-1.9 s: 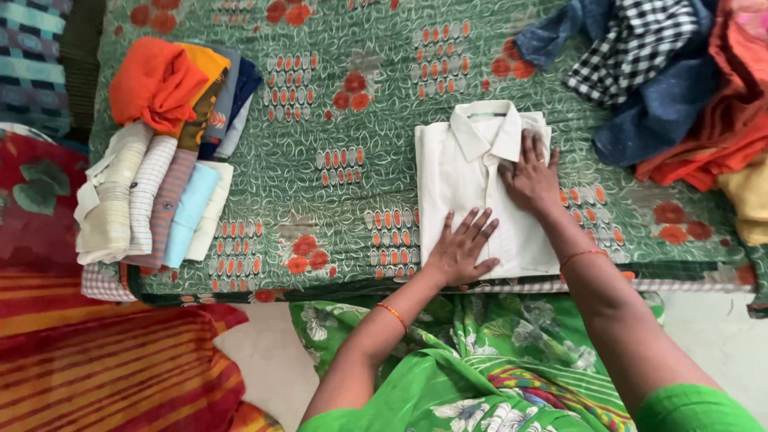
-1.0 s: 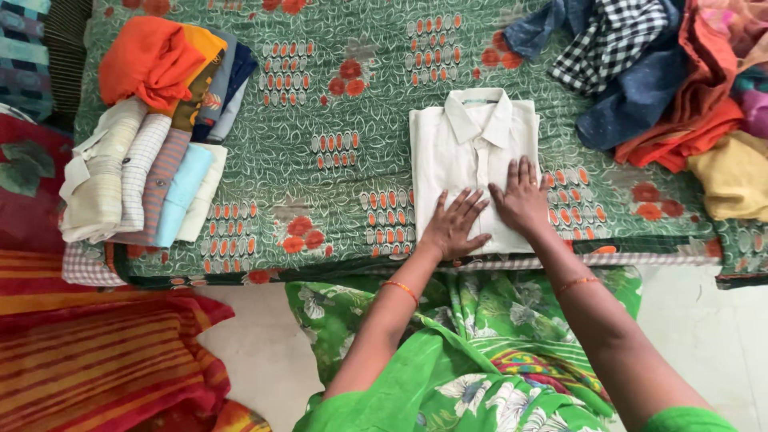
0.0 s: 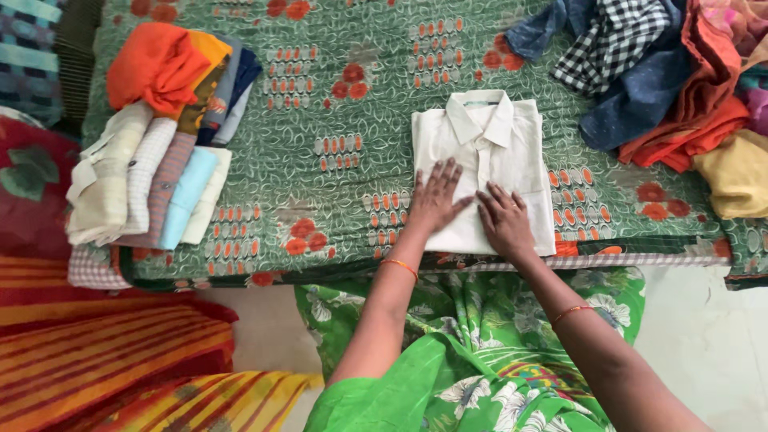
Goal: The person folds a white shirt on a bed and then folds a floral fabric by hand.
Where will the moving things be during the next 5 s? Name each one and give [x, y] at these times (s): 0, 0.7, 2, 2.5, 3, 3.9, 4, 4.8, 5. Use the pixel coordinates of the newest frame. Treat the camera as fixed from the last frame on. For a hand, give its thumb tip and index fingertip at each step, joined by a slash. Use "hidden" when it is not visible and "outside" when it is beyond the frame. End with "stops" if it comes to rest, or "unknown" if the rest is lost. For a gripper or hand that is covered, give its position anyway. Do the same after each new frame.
white collared shirt: [481, 176] [481, 176] [481, 176] [476, 169] [482, 101] [467, 167] [466, 168] stops
left hand: [474, 203]/[460, 166] [454, 127]/[428, 103] [478, 232]/[473, 194] [439, 164]/[402, 151] [413, 84]/[416, 83] [407, 170]/[398, 158] [405, 165]/[396, 153] [463, 191]/[449, 157] [461, 189]/[448, 157]
right hand: [481, 206]/[479, 191] [478, 204]/[476, 188] [478, 143]/[491, 118] [505, 147]/[544, 125] [547, 78]/[542, 73] [521, 162]/[526, 149] [518, 158]/[525, 148] [460, 173]/[466, 151] [460, 173]/[464, 149]

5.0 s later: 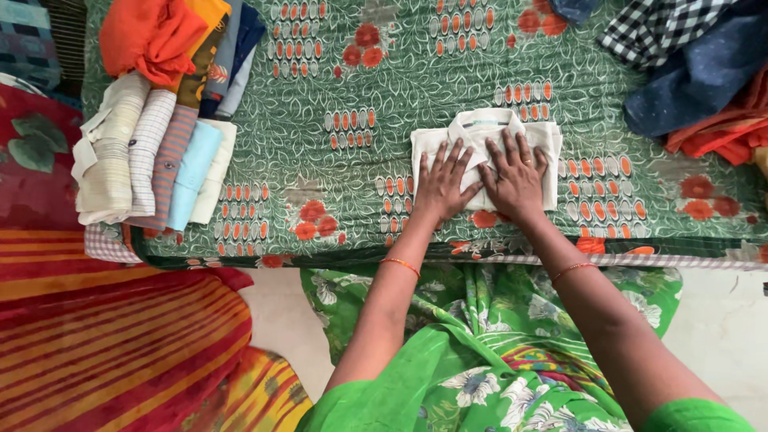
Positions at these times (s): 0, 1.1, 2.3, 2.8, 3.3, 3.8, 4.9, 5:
white collared shirt: [485, 163] [484, 173] [97, 132] [74, 165] stops
left hand: [482, 184]/[470, 147] [438, 185]/[427, 170] [142, 181]/[128, 167] [410, 184]/[396, 166] [498, 214]/[482, 175] [495, 219]/[482, 171] [489, 228]/[473, 169] [489, 225]/[473, 165]
right hand: [482, 167]/[489, 139] [533, 181]/[559, 156] [274, 139]/[274, 130] [439, 181]/[434, 169] [562, 182]/[570, 167] [711, 96]/[745, 71] outside outside

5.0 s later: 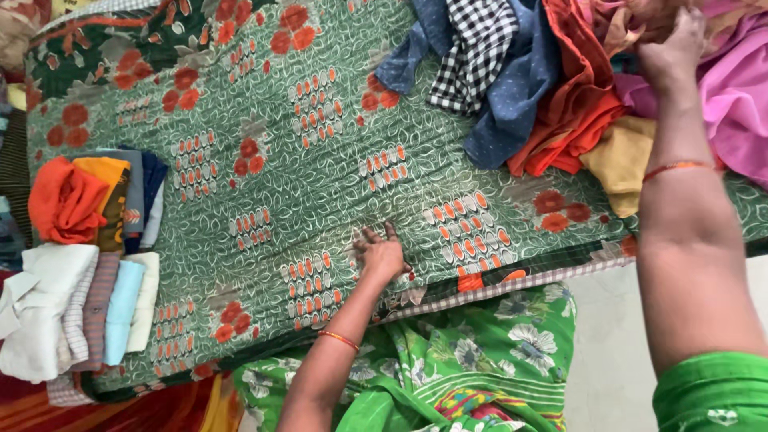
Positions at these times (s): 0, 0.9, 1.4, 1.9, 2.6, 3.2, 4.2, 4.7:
peach and pink floral fabric: [666, 24] [492, 233] [366, 359] [387, 321] [417, 280] [340, 391] outside outside
left hand: [412, 268]/[384, 221] [312, 257]/[316, 249] [239, 295]/[243, 280] [343, 314]/[334, 285] [292, 288]/[291, 285] [283, 296]/[280, 286] [41, 343]/[34, 333] [263, 311]/[266, 322]
right hand: [637, 39]/[670, 5] [405, 245]/[400, 209] [353, 246]/[355, 238] [337, 259]/[326, 237] [449, 169]/[435, 150] [333, 299]/[322, 262] [400, 236]/[397, 236] [309, 345]/[295, 303]

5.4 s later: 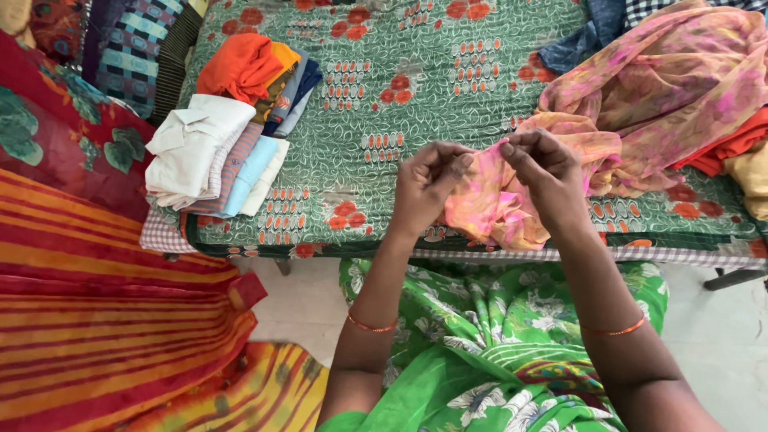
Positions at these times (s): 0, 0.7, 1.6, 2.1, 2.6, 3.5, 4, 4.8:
peach and pink floral fabric: [618, 126] [619, 120] [606, 126] [585, 135] [567, 144] [572, 137] [579, 133] [602, 128]
left hand: [468, 161]/[469, 157] [505, 185]/[502, 178] [451, 113]/[458, 98] [275, 89]/[281, 86] [213, 65]/[217, 58] [402, 142]/[405, 135] [392, 135]/[396, 135] [488, 207]/[493, 200]
right hand: [508, 150]/[507, 148] [527, 147]/[525, 139] [480, 167]/[485, 158] [518, 162]/[520, 154] [480, 199]/[483, 183] [507, 150]/[508, 154] [492, 182]/[495, 155] [491, 178]/[494, 153]

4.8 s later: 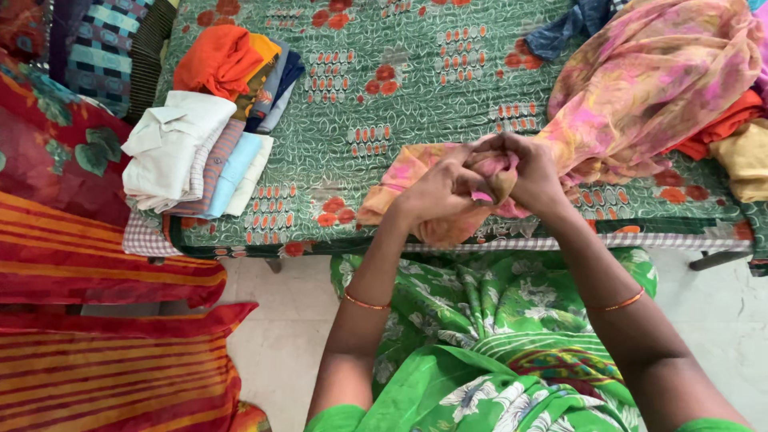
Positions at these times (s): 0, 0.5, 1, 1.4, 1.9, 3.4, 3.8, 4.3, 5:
peach and pink floral fabric: [594, 120] [587, 127] [585, 134] [561, 141] [509, 170] [513, 182] [478, 176] [527, 184] [525, 184]
left hand: [481, 203]/[486, 195] [381, 129]/[380, 119] [420, 179]/[424, 171] [395, 120]/[396, 119] [399, 161]/[399, 152] [461, 175]/[472, 169] [385, 122]/[388, 116] [445, 163]/[450, 158] [446, 145]/[451, 140]
right hand: [483, 173]/[486, 148] [533, 172]/[528, 139] [509, 174]/[508, 141] [514, 181]/[510, 139] [570, 117]/[573, 115] [473, 190]/[462, 155] [498, 199]/[502, 186] [630, 125]/[611, 131] [636, 119]/[618, 111]

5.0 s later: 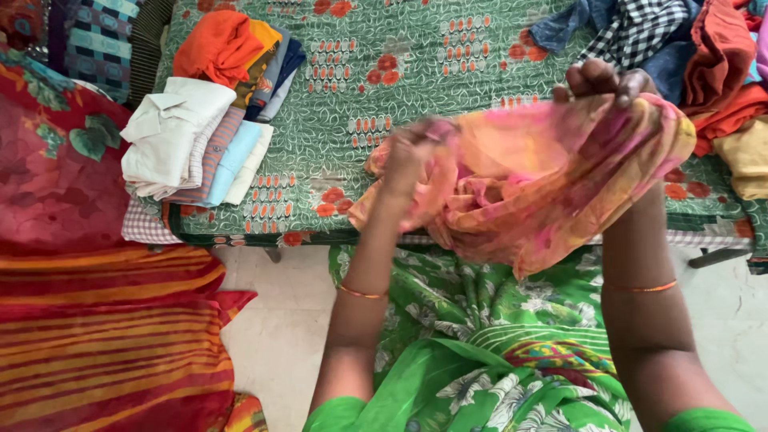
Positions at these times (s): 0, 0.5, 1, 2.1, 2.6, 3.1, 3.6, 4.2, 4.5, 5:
peach and pink floral fabric: [528, 180] [480, 186] [482, 191] [486, 180] [484, 151] [480, 180] [481, 195] [472, 202] stops
left hand: [450, 139]/[455, 134] [424, 108]/[437, 106] [431, 118]/[439, 113] [450, 114]/[459, 105] [373, 66]/[377, 54] [429, 90]/[431, 85] [444, 115]/[460, 116] [489, 152]/[479, 137] [475, 153]/[473, 141] [457, 150]/[456, 139]
right hand: [643, 115]/[625, 108] [523, 147]/[520, 115] [506, 127]/[510, 120] [554, 92]/[548, 90] [640, 69]/[629, 61] [592, 90]/[581, 79] [551, 115]/[550, 98] [492, 123]/[492, 114] [478, 149]/[475, 136] [486, 148]/[484, 142]

